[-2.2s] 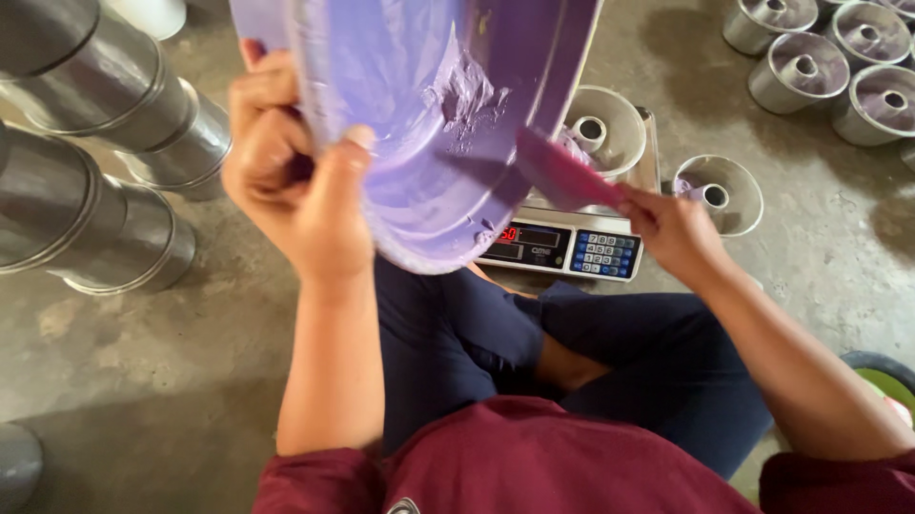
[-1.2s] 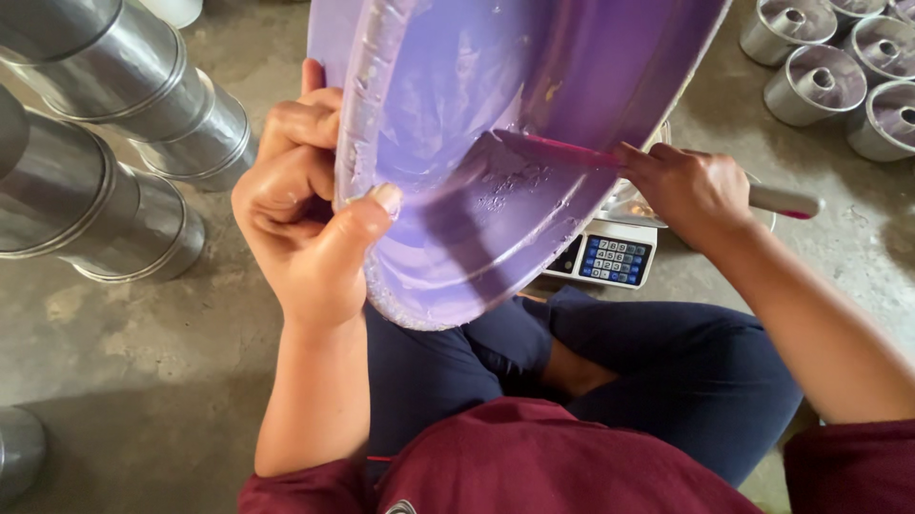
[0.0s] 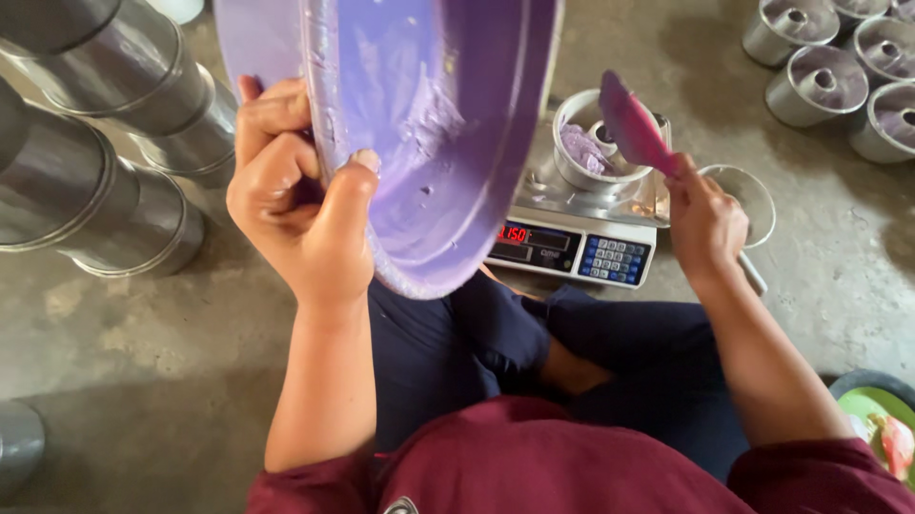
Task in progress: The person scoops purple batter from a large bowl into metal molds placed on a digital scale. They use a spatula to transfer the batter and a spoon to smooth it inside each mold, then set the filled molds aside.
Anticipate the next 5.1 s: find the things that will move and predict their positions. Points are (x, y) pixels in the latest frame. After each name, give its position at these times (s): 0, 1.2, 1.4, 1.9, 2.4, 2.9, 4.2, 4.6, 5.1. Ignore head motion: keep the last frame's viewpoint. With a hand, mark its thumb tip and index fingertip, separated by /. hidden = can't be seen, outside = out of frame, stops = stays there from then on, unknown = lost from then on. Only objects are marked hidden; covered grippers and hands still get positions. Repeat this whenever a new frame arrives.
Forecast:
large purple plastic bowl: (407, 121) (465, 114) (416, 109) (445, 129) (628, 142) (581, 136) (529, 104) (550, 73) (536, 48)
pink spatula with gray handle: (661, 157) (789, 199) (821, 192) (772, 182) (696, 195) (625, 238) (792, 225) (828, 176) (825, 108)
left hand: (364, 167)/(320, 201) (408, 140)/(371, 178) (314, 145)/(283, 188) (329, 167)/(288, 199) (510, 254)/(490, 254) (529, 166)/(483, 190) (413, 137)/(404, 117) (413, 97)/(422, 93) (424, 101)/(429, 101)
right hand: (673, 178)/(673, 158) (787, 204)/(773, 202) (815, 218)/(813, 207) (778, 219)/(774, 202) (710, 209)/(693, 187) (650, 251)/(626, 252) (781, 257)/(776, 235) (817, 192)/(812, 183) (821, 123)/(836, 114)

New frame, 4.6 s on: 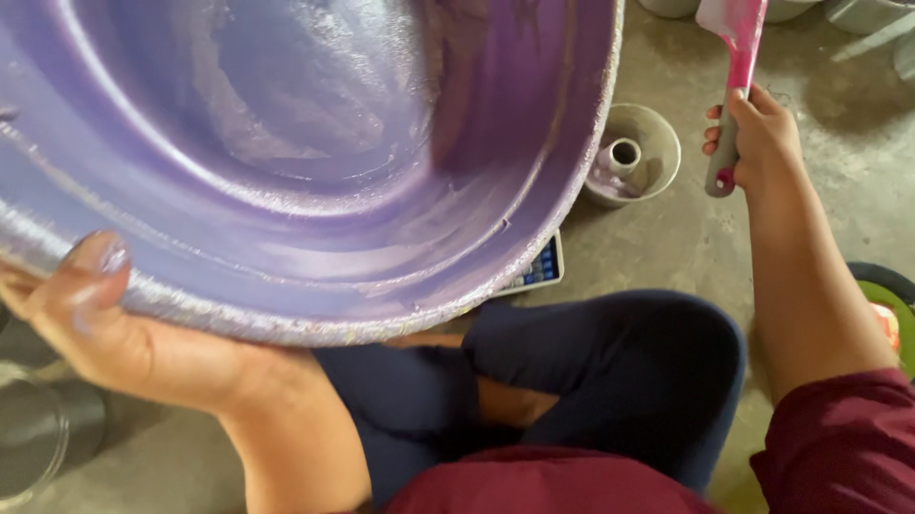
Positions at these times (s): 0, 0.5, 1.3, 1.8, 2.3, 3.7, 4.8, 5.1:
large purple plastic bowl: (315, 143) (330, 68) (314, 72) (312, 172) (284, 266) (246, 241) (81, 273) (101, 188)
pink spatula with gray handle: (741, 69) outside (729, 29) (598, 125) (562, 156) (485, 257) (518, 226) (515, 295)
left hand: (103, 286)/(117, 273) (194, 215)/(202, 211) (134, 212)/(130, 214) (152, 339)/(111, 376) (106, 457)/(84, 478) (310, 491)/(272, 478) (166, 397)/(109, 461) (295, 272)/(231, 338)
right hand: (733, 90)/(726, 80) outside (750, 45)/(748, 26) (668, 157)/(654, 122) (619, 167)/(578, 150) (511, 261)/(494, 261) (583, 264)/(567, 225) (559, 323)/(527, 304)

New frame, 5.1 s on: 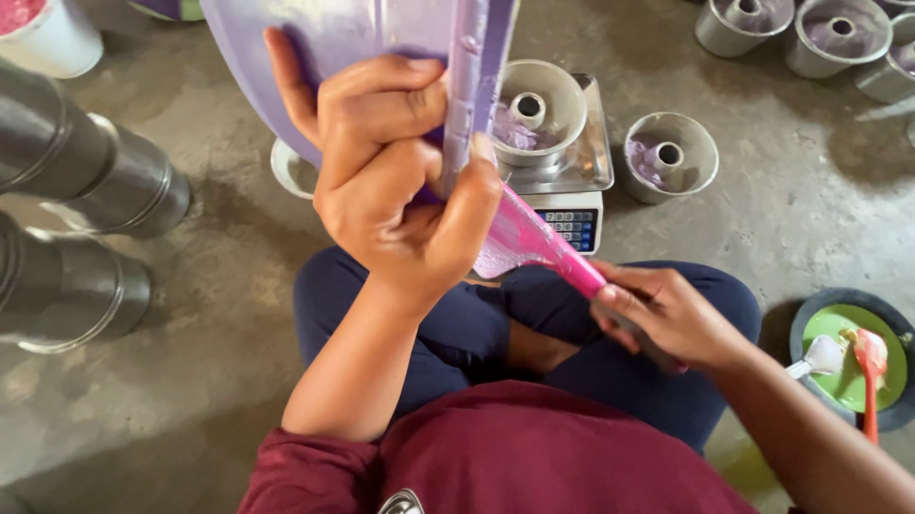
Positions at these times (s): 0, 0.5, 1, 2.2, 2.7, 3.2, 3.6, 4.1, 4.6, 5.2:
large purple plastic bowl: (379, 57) (434, 86) (394, 77) (473, 98) (594, 152) (864, 194) (873, 168) (881, 136) (880, 145) (687, 159)
pink spatula with gray handle: (565, 264) (720, 197) (706, 245) (844, 297) (757, 234) outside (867, 368) (861, 372) (873, 384) (873, 384)
white plastic spoon: (816, 360) (816, 360) (816, 360) (816, 360) (816, 360) (816, 360) (816, 360) (816, 360) outside outside
left hand: (474, 151)/(418, 190) (420, 142)/(380, 187) (356, 143)/(331, 192) (368, 148)/(337, 193) (464, 144)/(456, 150) (763, 128)/(735, 152) (771, 130)/(749, 147) (782, 112)/(791, 87) (776, 107)/(791, 75) (512, 111)/(514, 78)
right hand: (603, 290)/(572, 276) (734, 248)/(738, 222) (727, 284)/(717, 255) (842, 346)/(840, 328) (744, 312)/(768, 266) (913, 466)/outside (787, 401)/(828, 389) (794, 401)/(818, 392) (790, 380)/(798, 363) (894, 254)/(876, 225)

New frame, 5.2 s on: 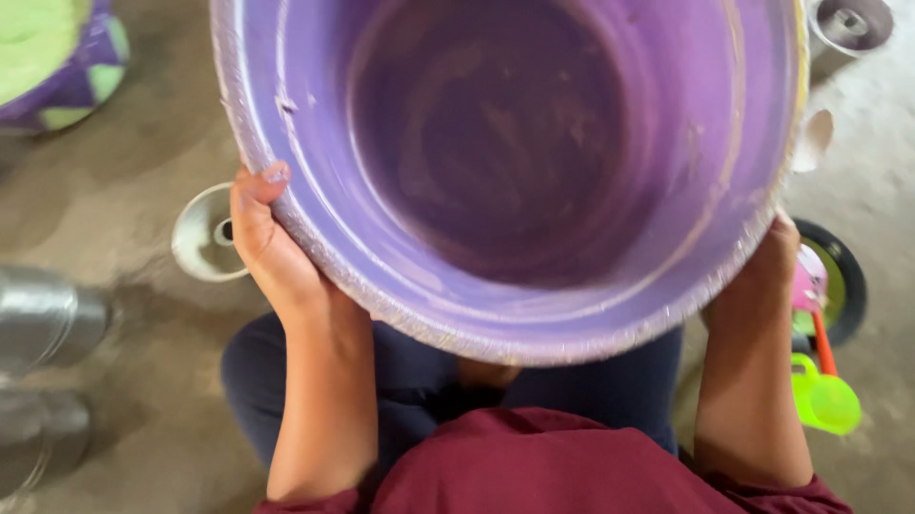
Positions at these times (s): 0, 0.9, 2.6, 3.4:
large purple plastic bowl: (508, 157) (249, 77) hidden hidden
white plastic spoon: (811, 146) hidden (295, 8) (403, 138)
left hand: (272, 174)/(276, 137) (15, 113)/(46, 99) (225, 34)/(256, 70) (381, 262)/(394, 246)

